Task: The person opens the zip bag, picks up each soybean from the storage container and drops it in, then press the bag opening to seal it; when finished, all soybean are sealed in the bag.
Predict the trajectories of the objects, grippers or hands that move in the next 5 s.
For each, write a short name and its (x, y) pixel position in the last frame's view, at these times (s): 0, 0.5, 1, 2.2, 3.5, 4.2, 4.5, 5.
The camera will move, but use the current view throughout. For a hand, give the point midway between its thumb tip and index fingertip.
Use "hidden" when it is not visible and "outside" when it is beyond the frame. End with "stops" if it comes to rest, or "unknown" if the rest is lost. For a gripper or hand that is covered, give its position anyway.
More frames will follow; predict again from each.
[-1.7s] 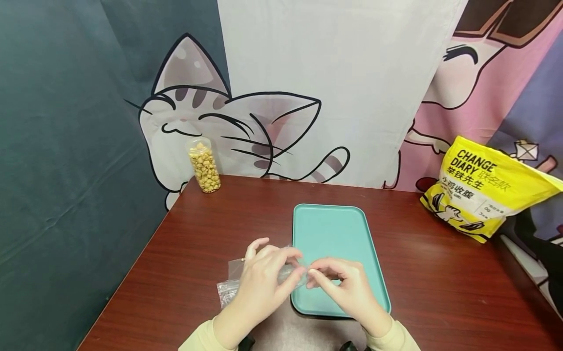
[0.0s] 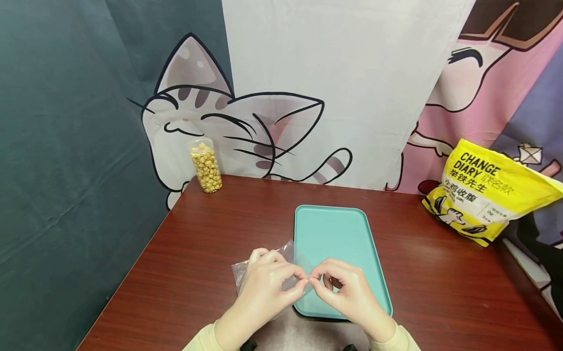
clear zip bag with soybeans: (274, 277) (276, 277) (282, 278) (296, 297) (307, 297) (303, 293) (299, 292) (276, 294)
left hand: (303, 283) (302, 283) (301, 288) (283, 286) (258, 281) (243, 277) (238, 276) (219, 259)
right hand: (310, 284) (311, 284) (310, 289) (326, 289) (359, 288) (355, 284) (355, 282) (340, 282)

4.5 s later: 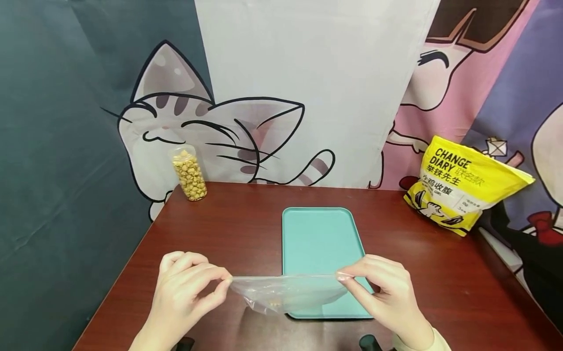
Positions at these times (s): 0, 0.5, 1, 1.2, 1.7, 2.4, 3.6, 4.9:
clear zip bag with soybeans: (285, 293) (262, 296) (248, 283) (246, 283) (247, 273) (247, 259) stops
left hand: (223, 282) (203, 266) (200, 241) (206, 235) (213, 230) (217, 223) (224, 243) (225, 244)
right hand: (339, 279) (324, 280) (286, 234) (281, 227) (276, 222) (274, 218) (241, 225) (230, 216)

